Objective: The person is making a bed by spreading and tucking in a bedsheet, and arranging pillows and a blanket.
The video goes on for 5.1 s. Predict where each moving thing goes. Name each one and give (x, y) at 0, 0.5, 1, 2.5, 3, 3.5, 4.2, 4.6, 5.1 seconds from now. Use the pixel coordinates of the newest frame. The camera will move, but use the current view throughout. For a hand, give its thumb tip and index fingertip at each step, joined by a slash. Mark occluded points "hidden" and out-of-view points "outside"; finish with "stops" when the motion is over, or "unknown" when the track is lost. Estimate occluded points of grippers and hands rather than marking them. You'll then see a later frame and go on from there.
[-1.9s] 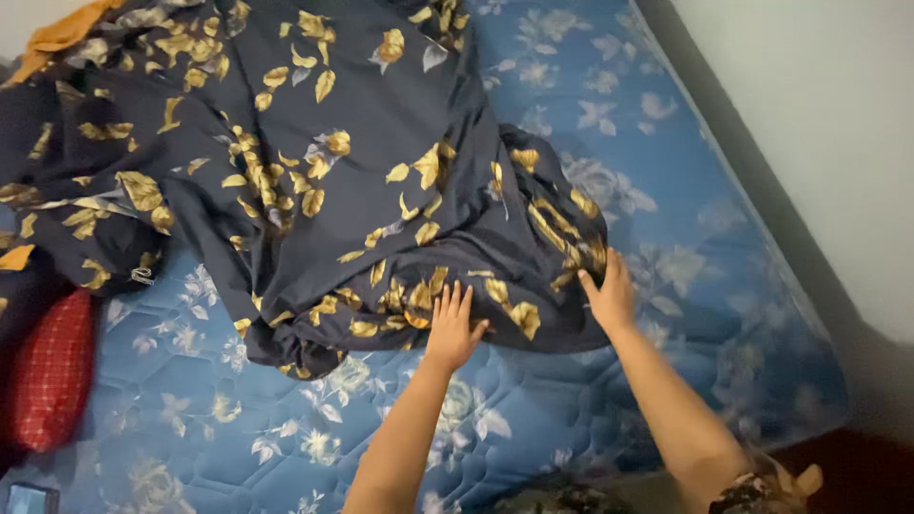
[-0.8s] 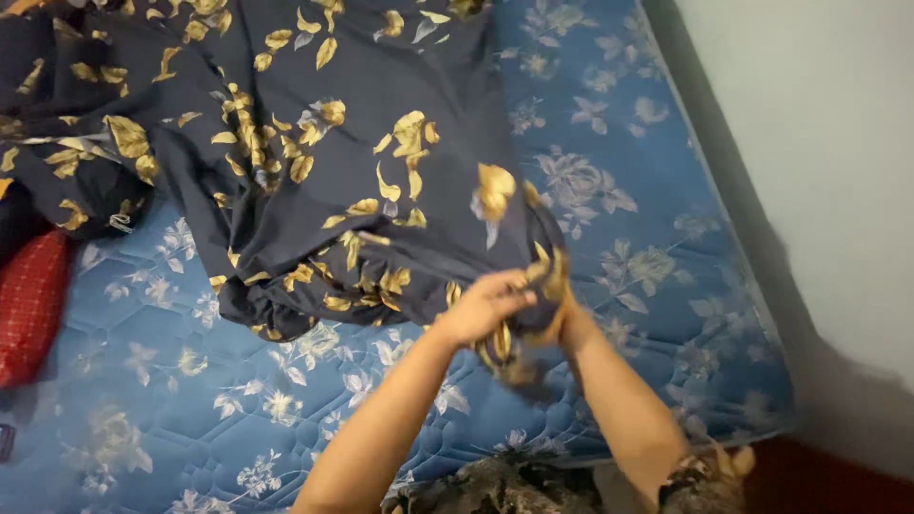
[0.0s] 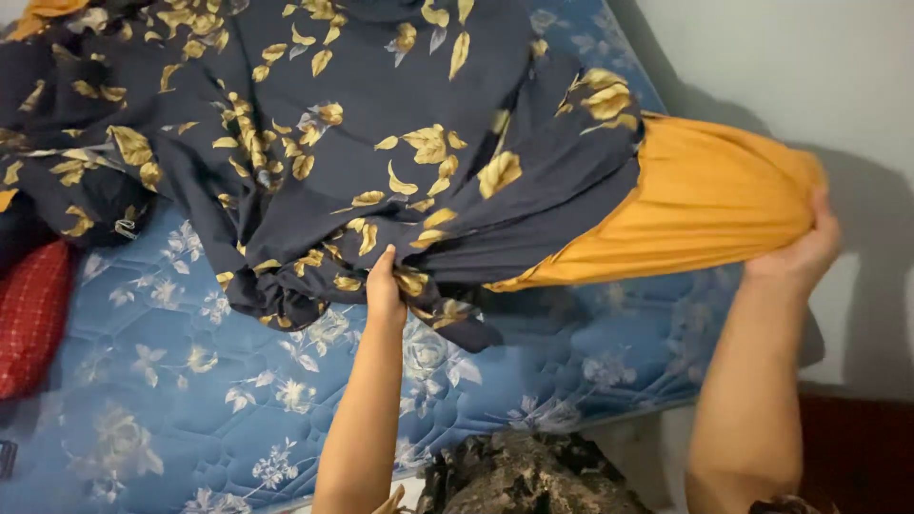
navy leaf-print bedsheet with yellow trim: (378, 164) (333, 190) (316, 205) (320, 198) (317, 196) (322, 200) (501, 155) (565, 136) (598, 132)
left hand: (390, 247)/(402, 240) (488, 318)/(489, 304) (430, 349)/(449, 319) (411, 304)/(417, 307) (381, 350)/(387, 347) (397, 297)/(396, 295) (755, 324)/(734, 319) (739, 292)/(730, 289) (824, 224)/(813, 224)
right hand: (817, 191)/(792, 160) (480, 387)/(482, 380) (484, 299)/(483, 283) (467, 365)/(466, 341) (418, 336)/(431, 316) (512, 290)/(518, 290) (827, 363)/(828, 337) (859, 372)/(848, 372) (849, 362)/(847, 353)

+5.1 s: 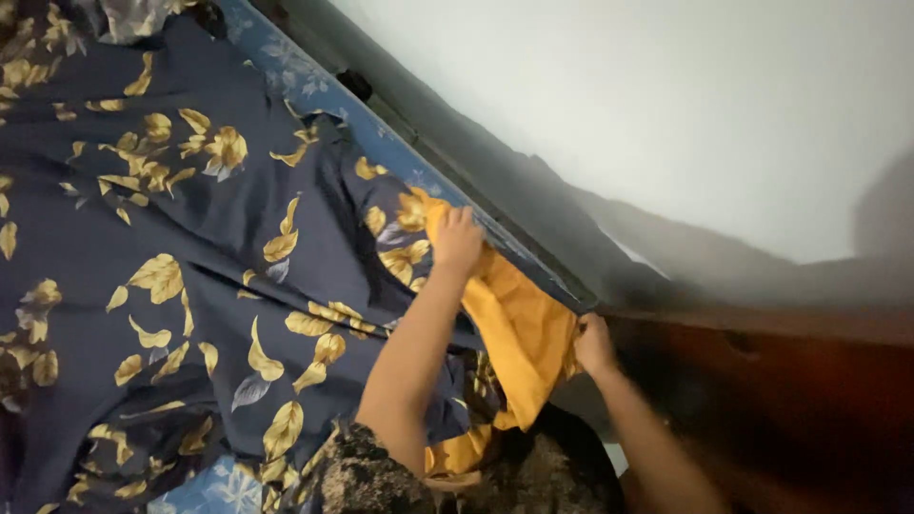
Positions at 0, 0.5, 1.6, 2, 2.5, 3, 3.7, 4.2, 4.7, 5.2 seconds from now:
navy leaf-print bedsheet with yellow trim: (193, 278) (257, 244) (180, 239) (183, 241) (176, 263) (144, 317) (89, 394) (23, 477) outside outside
left hand: (477, 234)/(474, 234) (522, 225)/(510, 203) (450, 220)/(457, 219) (411, 271)/(398, 249) (356, 314)/(325, 301) (264, 429)/(258, 449) outside outside outside outside
right hand: (580, 329)/(577, 320) (584, 308)/(571, 303) (475, 213)/(460, 198) (528, 143)/(537, 126) (472, 248)/(472, 223) (385, 326)/(381, 298) (235, 509)/(219, 501) outside/(259, 495) outside outside

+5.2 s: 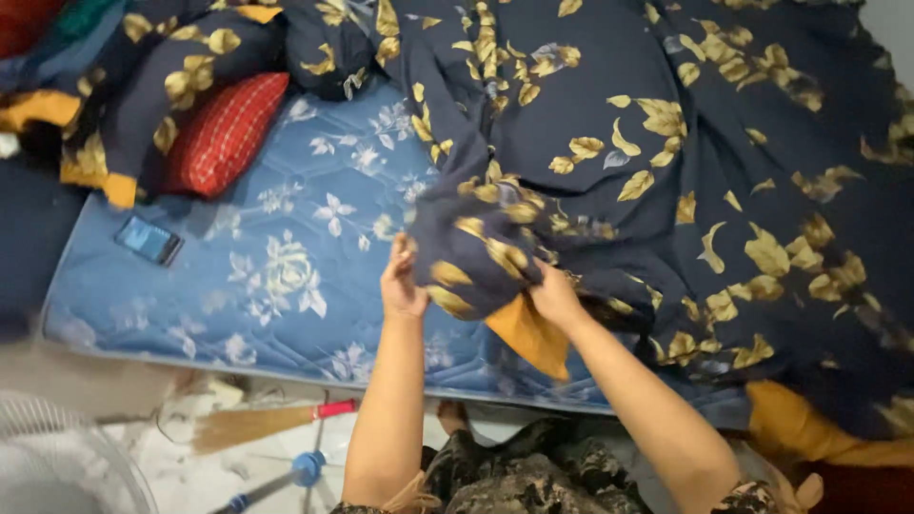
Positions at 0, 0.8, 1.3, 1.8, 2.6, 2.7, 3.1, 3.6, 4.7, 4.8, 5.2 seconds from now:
navy leaf-print bedsheet with yellow trim: (650, 186) (588, 194) (569, 184) (581, 192) (575, 239) (581, 239) (550, 194) (529, 179) (535, 103) (544, 124) (523, 148)
left hand: (407, 246)/(415, 228) (362, 234)/(372, 236) (333, 225)/(367, 214) (441, 256)/(444, 233) (447, 259)/(459, 276) (425, 229)/(437, 230) (339, 135)/(349, 137) (426, 204)/(407, 206) (418, 155)/(419, 142) (403, 135)/(408, 128) (254, 87)/(266, 90)
right hand: (530, 281)/(522, 260) (545, 240)/(545, 252) (461, 287)/(463, 266) (565, 222)/(576, 214) (505, 375)/(506, 381) (521, 349)/(525, 345) (448, 245)/(466, 211) (454, 172)/(453, 177) (385, 137)/(373, 114) (381, 127)/(362, 101) (466, 127)/(486, 99)

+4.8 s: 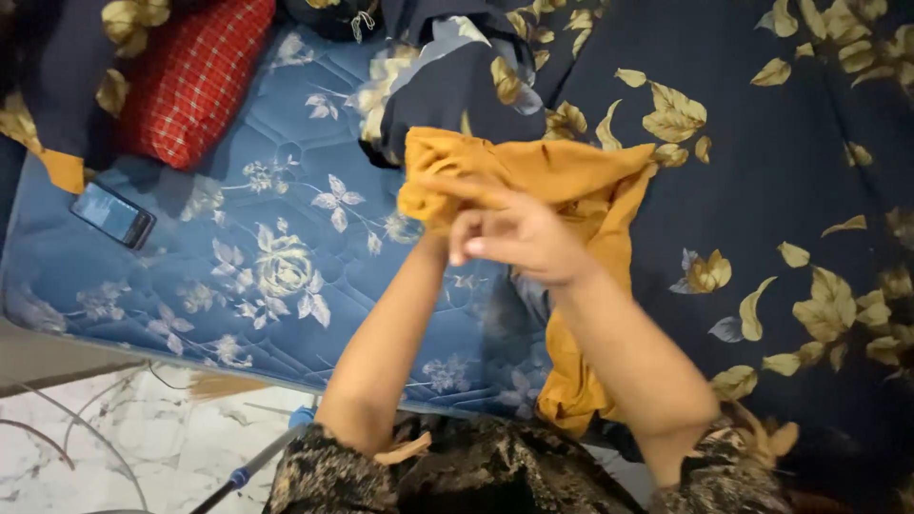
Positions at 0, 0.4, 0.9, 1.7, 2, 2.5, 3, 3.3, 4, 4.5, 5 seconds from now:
navy leaf-print bedsheet with yellow trim: (685, 193) (638, 212) (546, 186) (549, 145) (566, 127) (570, 114) (563, 123) (539, 141) (459, 138) (456, 187) (465, 210)
left hand: (464, 167)/(470, 154) (239, 89)/(259, 93) (258, 180)/(270, 177) (402, 144)/(411, 138) (353, 166)/(363, 162) (342, 179)/(353, 175) (373, 175)/(383, 173) (392, 148)/(390, 145) (220, 119)/(232, 112) (154, 110)/(191, 114) (201, 171)/(226, 170)
right hand: (470, 251)/(435, 188) (553, 157)/(591, 121) (437, 174)/(443, 148) (592, 109)/(625, 72) (421, 169)/(431, 148) (441, 175)/(439, 154) (406, 195)/(413, 193) (330, 283)/(328, 280) (317, 255)/(323, 246) (355, 264)/(359, 257) (458, 351)/(464, 365)

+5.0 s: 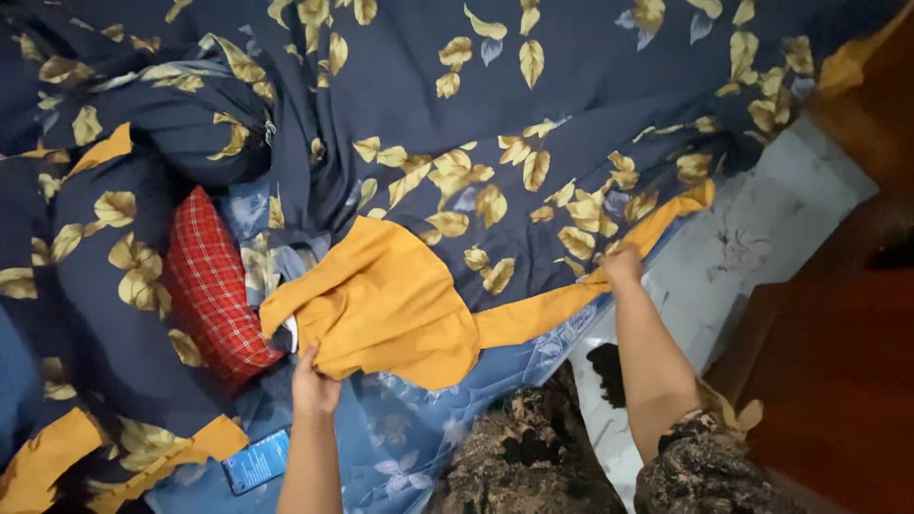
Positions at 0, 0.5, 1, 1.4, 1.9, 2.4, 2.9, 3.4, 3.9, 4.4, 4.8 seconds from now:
navy leaf-print bedsheet with yellow trim: (500, 150) (500, 154) (492, 180) (507, 180) (520, 178) (506, 165) (513, 179) (548, 180) (503, 196) (410, 240) (410, 240)
smartphone: (257, 461) (257, 461) (257, 461) (257, 461) (257, 461) (257, 461) (257, 461) (257, 461) (257, 461) (257, 461) (245, 485)
left hand: (317, 342)/(325, 327) (337, 371)/(345, 369) (352, 354)/(347, 350) (563, 337)/(569, 298) (585, 372)/(596, 363) (492, 305)/(497, 301) (520, 372)/(504, 364) (400, 370)/(373, 378) (394, 416)/(398, 416) (265, 501)/(271, 486) outside
right hand: (599, 250)/(612, 254) (622, 251)/(637, 246) (709, 292)/(698, 267) (705, 304)/(707, 303) (694, 369)/(686, 359) (660, 274)/(665, 271) (644, 282)/(648, 285) (510, 333)/(499, 319) (427, 321)/(421, 313) (254, 502)/(242, 467) outside/(215, 486)

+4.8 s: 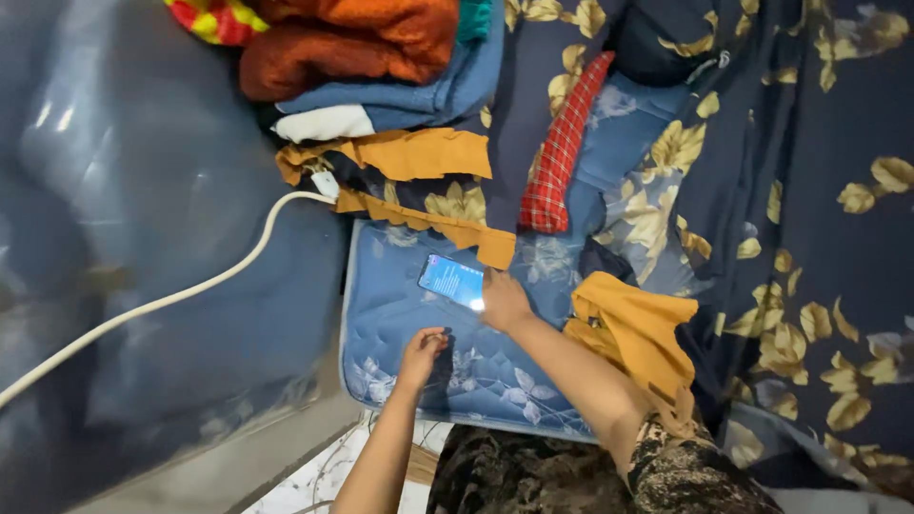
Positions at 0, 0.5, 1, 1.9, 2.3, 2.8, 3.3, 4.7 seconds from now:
navy leaf-print bedsheet with yellow trim: (778, 250) (859, 265) (904, 238) (677, 281) (578, 318) (525, 306) (488, 322) (488, 294)
smartphone: (456, 283) (738, 276) (821, 294) (791, 319) (791, 319) hidden hidden hidden
left hand: (440, 333)/(445, 327) (621, 298)/(617, 284) (675, 305)/(668, 294) (453, 349)/(460, 341) (391, 406)/(396, 396) (371, 384)/(372, 385) (350, 412)/(337, 405) (340, 375)/(340, 383)
right hand: (480, 308)/(488, 270) (741, 322)/(792, 294) (795, 303)/(829, 278) (486, 326)/(477, 321) (384, 348)/(385, 339) (316, 374)/(309, 370) (319, 394)/(310, 392) (310, 347)/(304, 340)

